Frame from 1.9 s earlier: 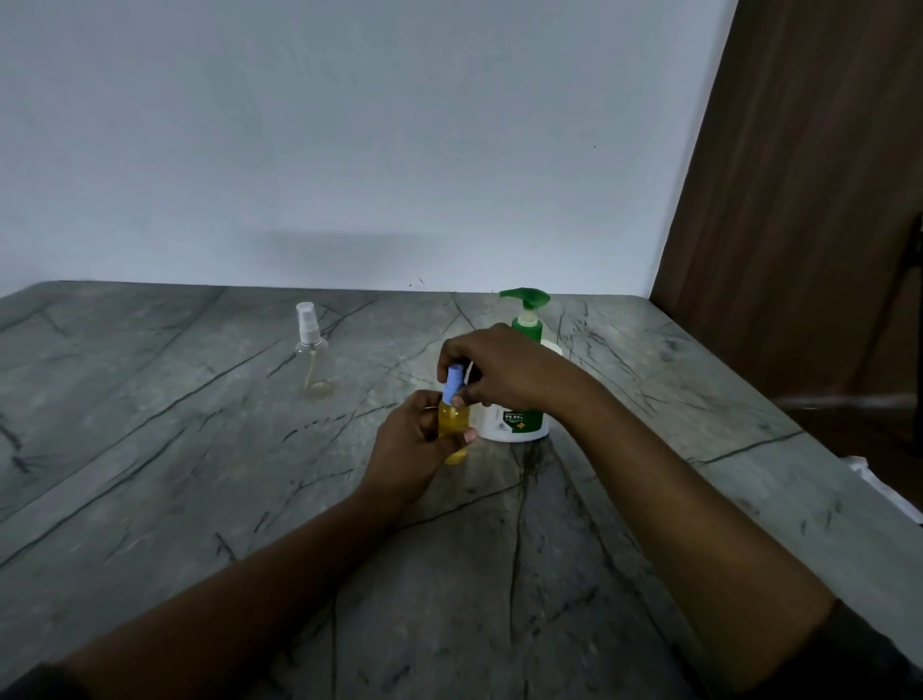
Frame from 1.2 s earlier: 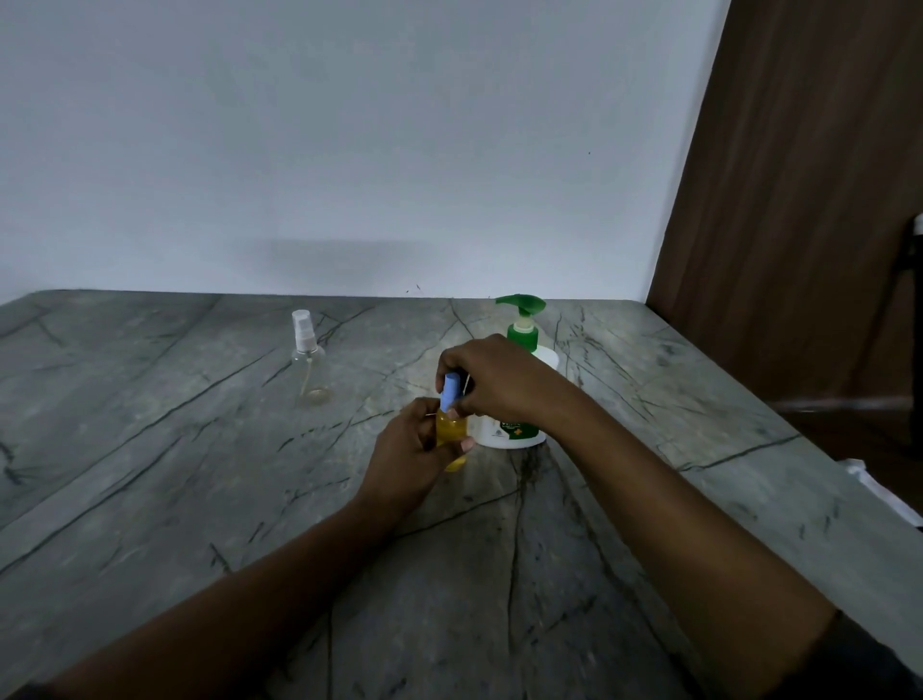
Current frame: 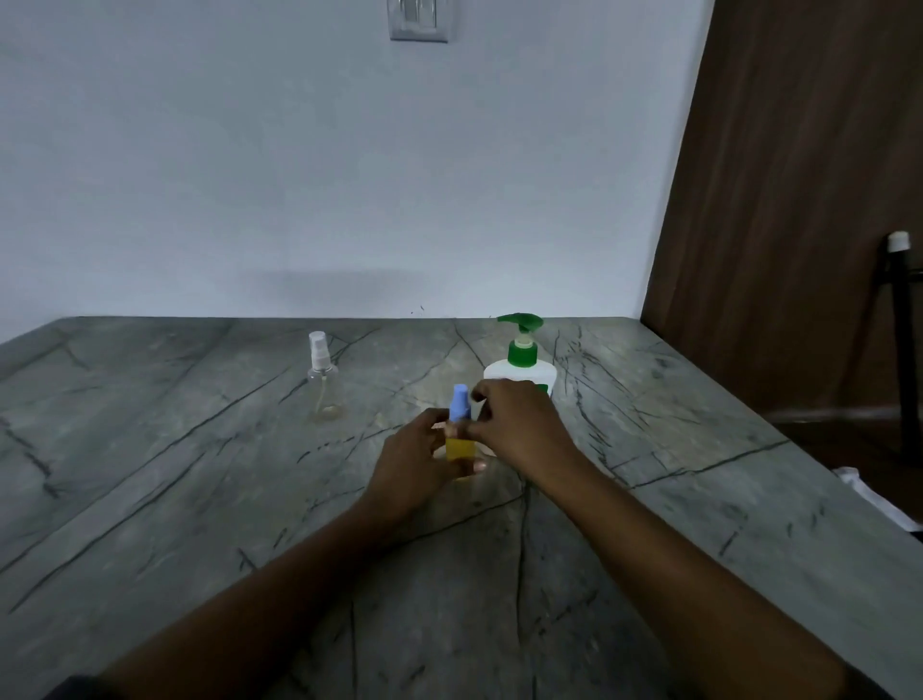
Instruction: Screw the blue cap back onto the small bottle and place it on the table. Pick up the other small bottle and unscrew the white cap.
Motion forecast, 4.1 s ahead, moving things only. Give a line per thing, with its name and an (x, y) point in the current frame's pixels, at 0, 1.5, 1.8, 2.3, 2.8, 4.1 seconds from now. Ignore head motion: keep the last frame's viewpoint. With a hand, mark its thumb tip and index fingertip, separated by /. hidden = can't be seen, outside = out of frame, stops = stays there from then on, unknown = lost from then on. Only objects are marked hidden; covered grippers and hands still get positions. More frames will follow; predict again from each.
small bottle of yellow liquid: (460, 447) (407, 395) stops
blue spray cap: (460, 403) (405, 356) stops
small clear bottle: (326, 393) (326, 393) (323, 395) (422, 442) (426, 455) (436, 458)
white spray cap with tube: (319, 349) (319, 349) (317, 356) (447, 395) (452, 408) (469, 407)
left hand: (486, 462)/(460, 420) (349, 383)/(286, 351) (344, 394)/(313, 376) (457, 454)/(421, 422) (453, 471)/(438, 436) (445, 436)/(459, 454)
right hand: (445, 418)/(469, 401) (384, 420)/(434, 367) (391, 448)/(408, 400) (420, 412)/(450, 418) (426, 419)/(447, 426) (438, 418)/(450, 429)

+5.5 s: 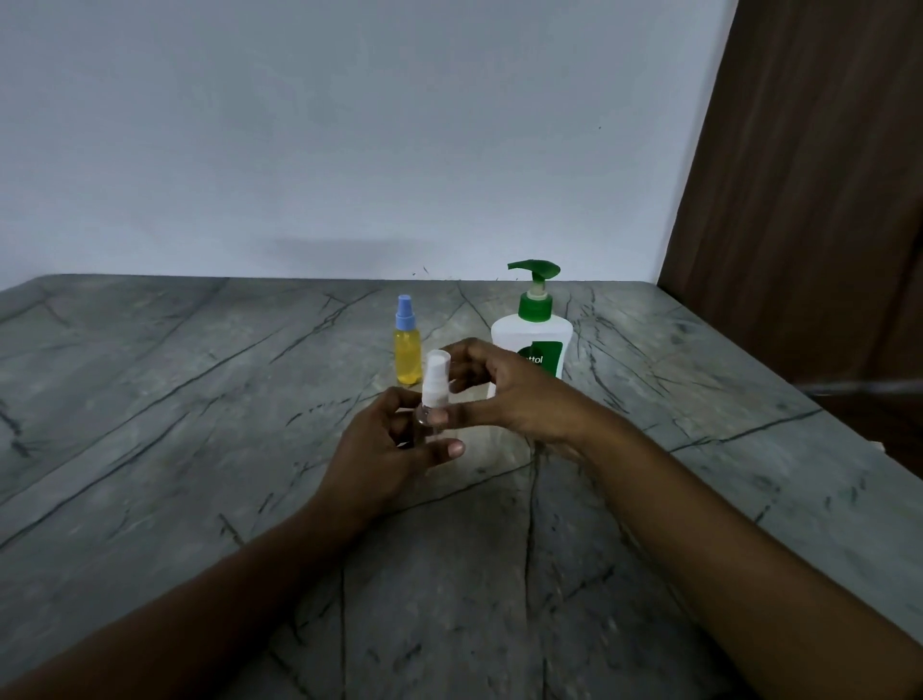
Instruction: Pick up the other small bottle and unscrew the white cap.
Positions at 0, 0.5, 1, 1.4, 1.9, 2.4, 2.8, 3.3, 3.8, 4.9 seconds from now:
small clear bottle: (431, 436) (431, 434) (432, 434) (432, 436) (433, 436) (438, 422) (444, 420) (455, 430) stops
white spray cap with tube: (436, 378) (435, 376) (434, 379) (434, 378) (434, 376) (469, 306) (558, 314) (620, 415) (628, 413) (640, 416)
left hand: (464, 447)/(440, 404) (463, 448)/(441, 406) (463, 448)/(439, 406) (465, 448)/(438, 408) (464, 444)/(438, 408) (470, 451)/(442, 404) (478, 448)/(451, 404) (488, 458)/(456, 408) (484, 460)/(459, 409) (495, 459)/(463, 411)
right hand: (425, 418)/(428, 366) (435, 431)/(420, 375) (438, 422)/(420, 350) (418, 409)/(429, 380) (410, 410)/(440, 382) (460, 338)/(456, 307) (551, 328)/(553, 324) (615, 438)/(630, 434) (600, 415)/(639, 429) (651, 369)/(656, 385)

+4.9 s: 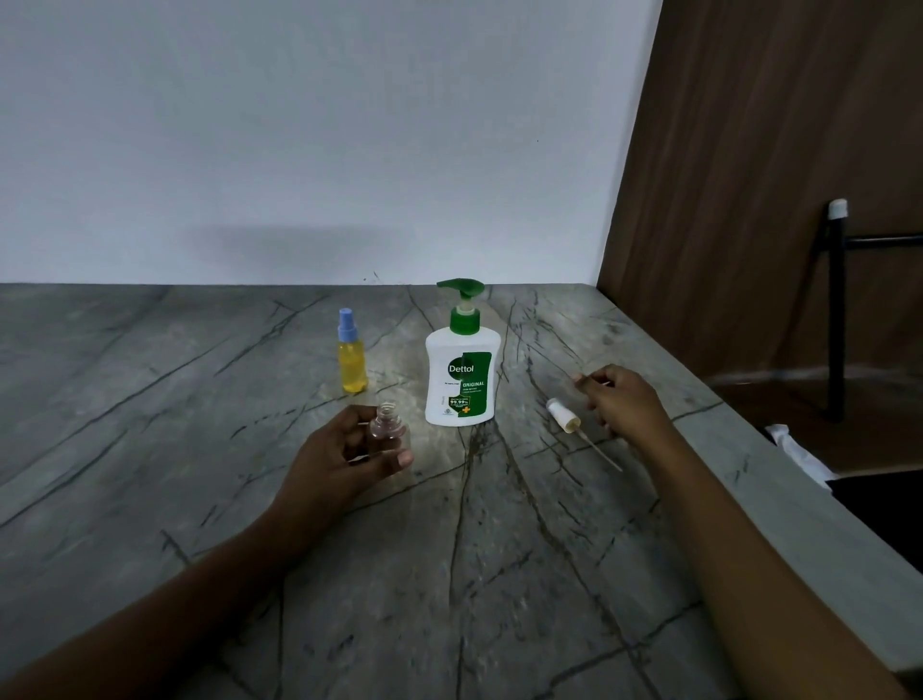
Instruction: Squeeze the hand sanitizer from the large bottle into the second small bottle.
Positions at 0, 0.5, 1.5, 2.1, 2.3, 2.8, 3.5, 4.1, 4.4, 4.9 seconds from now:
small clear bottle: (388, 439) (377, 395) (402, 355) (415, 340) (413, 337) (414, 337) (414, 340) (416, 343) (418, 351) (420, 342)
white Dettol bottle with green pump: (463, 371) (461, 367) (468, 395) (458, 395) (455, 397) (455, 395) (455, 396) (451, 398) (447, 406) (458, 400)
left hand: (423, 463)/(398, 419) (407, 411)/(388, 376) (434, 370)/(420, 320) (447, 359)/(432, 301) (454, 355)/(432, 300) (444, 352)/(430, 299) (445, 357)/(432, 302) (449, 359)/(439, 303) (447, 368)/(437, 313) (448, 352)/(434, 305)
right hand: (573, 371)/(579, 385) (466, 357)/(484, 298) (497, 310)/(491, 284) (464, 322)/(458, 305) (461, 325)/(458, 305) (468, 326)/(462, 311) (471, 325)/(462, 318) (469, 334)/(463, 324) (468, 347)/(462, 335) (471, 321)/(463, 313)

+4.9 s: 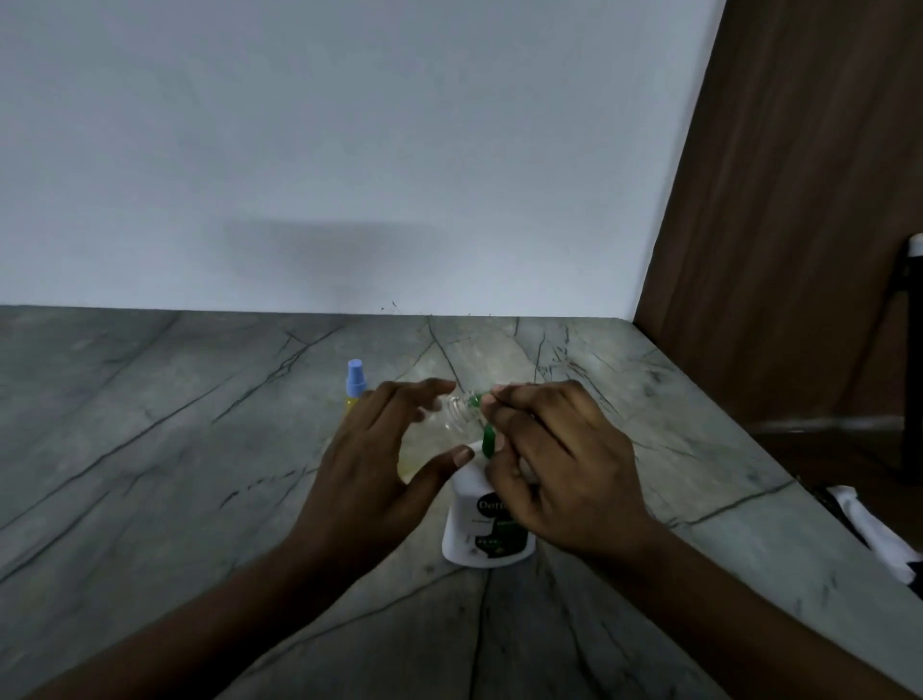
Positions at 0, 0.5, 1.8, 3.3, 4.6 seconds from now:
right hand: (503, 414)/(492, 395) (504, 429)/(495, 407) (499, 441)/(491, 411) (509, 422)/(494, 398) (515, 419)/(493, 392)

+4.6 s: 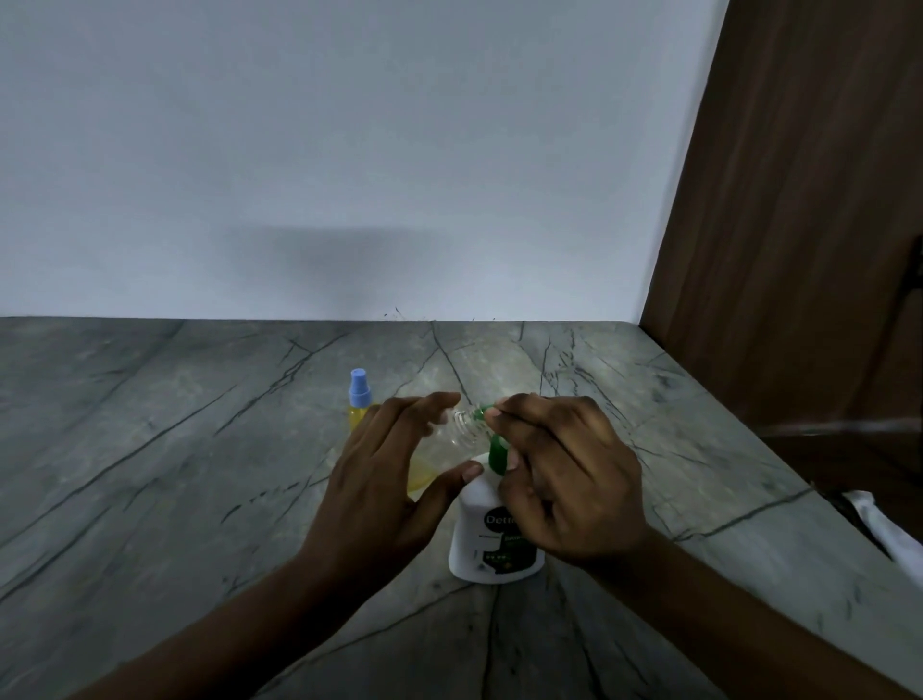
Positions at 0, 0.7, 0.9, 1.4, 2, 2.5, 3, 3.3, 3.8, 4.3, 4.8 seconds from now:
right hand: (521, 428)/(498, 399) (507, 450)/(491, 419) (511, 449)/(494, 418) (523, 425)/(497, 399) (510, 439)/(496, 416) (523, 426)/(497, 400) (510, 448)/(495, 421) (514, 444)/(494, 416) (520, 434)/(497, 410) (505, 454)/(491, 431) (517, 436)/(497, 408)

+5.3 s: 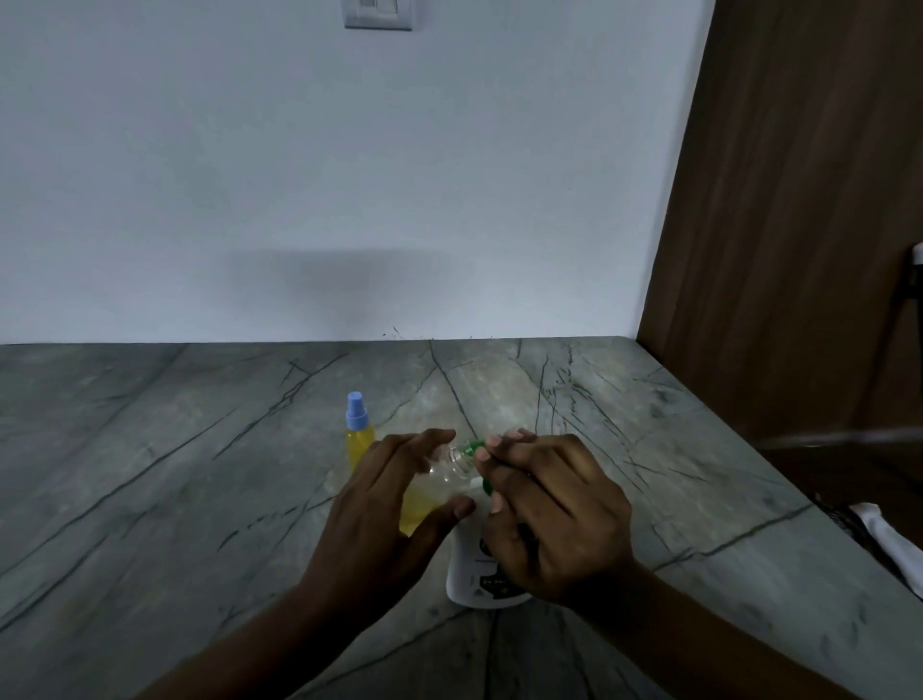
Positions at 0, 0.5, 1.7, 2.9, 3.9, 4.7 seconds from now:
right hand: (500, 472)/(487, 453) (510, 456)/(492, 441) (508, 454)/(487, 436) (502, 457)/(484, 439) stops

